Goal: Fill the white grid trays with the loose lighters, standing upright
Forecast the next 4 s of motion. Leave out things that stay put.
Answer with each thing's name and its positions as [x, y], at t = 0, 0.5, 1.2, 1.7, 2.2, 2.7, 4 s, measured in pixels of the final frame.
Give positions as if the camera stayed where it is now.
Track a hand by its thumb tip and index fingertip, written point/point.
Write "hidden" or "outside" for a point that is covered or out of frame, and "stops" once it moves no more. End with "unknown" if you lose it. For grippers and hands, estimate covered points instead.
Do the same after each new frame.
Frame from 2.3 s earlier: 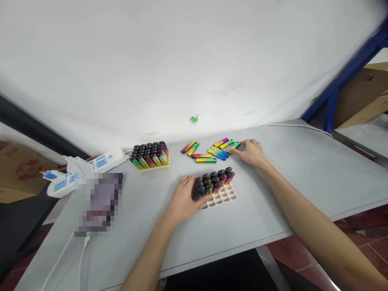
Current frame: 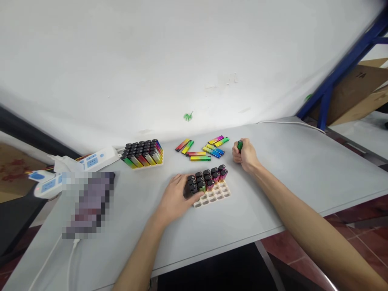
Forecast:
green and yellow lighter: [240, 146] [236, 160] [220, 184] stops
green and yellow lighter: [222, 141] [222, 141] [222, 141] [222, 141] [222, 141] [222, 143] [244, 143]
right hand: [238, 138]/[240, 151] [233, 162]/[235, 162] [220, 192]/[221, 184] [227, 186]/[225, 185] [224, 185]/[221, 182] [228, 145]/[226, 141] [244, 133]/[237, 138]

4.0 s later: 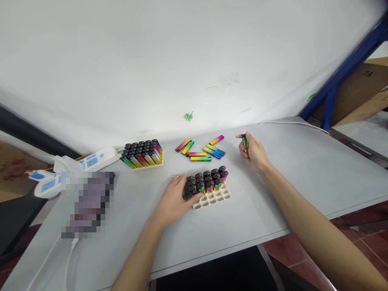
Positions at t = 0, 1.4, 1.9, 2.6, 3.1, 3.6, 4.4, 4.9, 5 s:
green and yellow lighter: [246, 144] [239, 151] [242, 149] [232, 178] [227, 183] stops
right hand: [245, 133]/[239, 139] [236, 141]/[241, 155] [246, 135]/[240, 152] [234, 176]/[234, 171] [225, 188]/[228, 180] [224, 185]/[230, 181] [231, 148]/[228, 143] [230, 149]/[224, 140] [230, 149]/[225, 140]

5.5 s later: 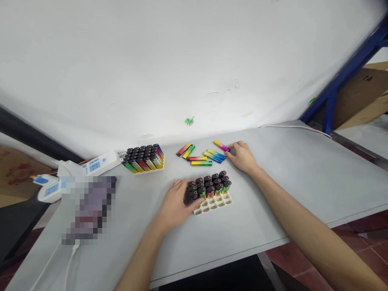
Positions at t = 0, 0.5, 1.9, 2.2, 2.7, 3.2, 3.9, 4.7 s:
magenta and yellow lighter: [222, 146] [241, 148] [238, 151] [238, 151] [236, 159] [196, 203] stops
left hand: [202, 198]/[197, 184] [201, 198]/[197, 184] [201, 199]/[197, 185] [202, 198]/[197, 184] [206, 214]/[195, 177] [203, 213]/[201, 187] [205, 210]/[198, 189] [206, 211]/[197, 188]
right hand: [227, 152]/[227, 148] [240, 137]/[238, 139] [236, 141]/[241, 155] [236, 143]/[239, 156] [234, 155]/[236, 161] [199, 211]/[196, 208] [191, 170]/[191, 169] [177, 158]/[179, 150]

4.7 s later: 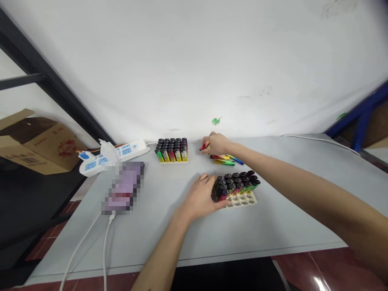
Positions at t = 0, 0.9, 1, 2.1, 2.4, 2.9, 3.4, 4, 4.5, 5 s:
red and yellow lighter: [205, 146] [256, 153] [256, 152] [278, 155] [277, 156] [270, 151] [268, 191] [231, 194] stops
green and yellow lighter: hidden [252, 167] [253, 167] [250, 170] [250, 170] [250, 170] [250, 170] [250, 170] [250, 170] [278, 160]
left hand: [231, 205]/[222, 183] [229, 202]/[222, 179] [229, 202]/[223, 179] [228, 200]/[223, 180] [227, 200]/[223, 180] [228, 199]/[221, 182] [229, 202]/[223, 175] [232, 202]/[222, 171] stops
right hand: [202, 153]/[203, 146] [251, 157]/[254, 149] [252, 156]/[256, 147] [282, 143]/[278, 158] [279, 144]/[278, 159] [273, 144]/[262, 151] [272, 194]/[270, 185] [237, 200]/[234, 196] [259, 172]/[258, 167] [276, 149]/[276, 150]

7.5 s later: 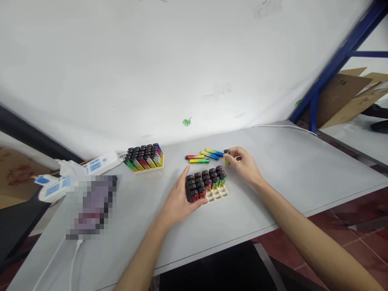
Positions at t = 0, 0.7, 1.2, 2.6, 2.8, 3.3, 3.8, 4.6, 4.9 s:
green and yellow lighter: [227, 157] [211, 191] stops
blue and yellow lighter: [215, 152] [215, 152] [215, 152] [232, 149] [238, 150] [234, 153] [234, 155] [229, 154] [234, 158]
right hand: [226, 155]/[228, 157] [214, 196]/[211, 188] [213, 192]/[211, 188] [233, 145]/[236, 145] [238, 140]/[235, 143] [233, 141]/[229, 155] [232, 146]/[234, 160] [228, 147]/[223, 155] [231, 156]/[234, 157]

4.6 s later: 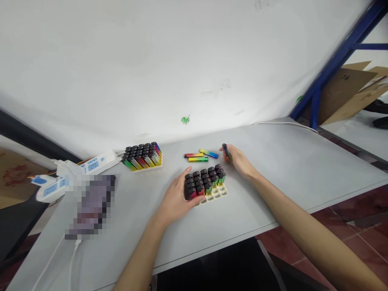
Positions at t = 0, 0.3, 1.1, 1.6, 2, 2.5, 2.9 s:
blue and yellow lighter: [227, 152] [233, 156] [219, 186] stops
blue and yellow lighter: [209, 153] [209, 153] [209, 153] [209, 153] [220, 148] [228, 145] [230, 154]
right hand: [227, 145]/[221, 153] [230, 154]/[232, 155] [223, 190]/[220, 185] [220, 150]/[219, 152] [222, 148]/[226, 146] [227, 141]/[226, 146] [227, 144]/[231, 158]

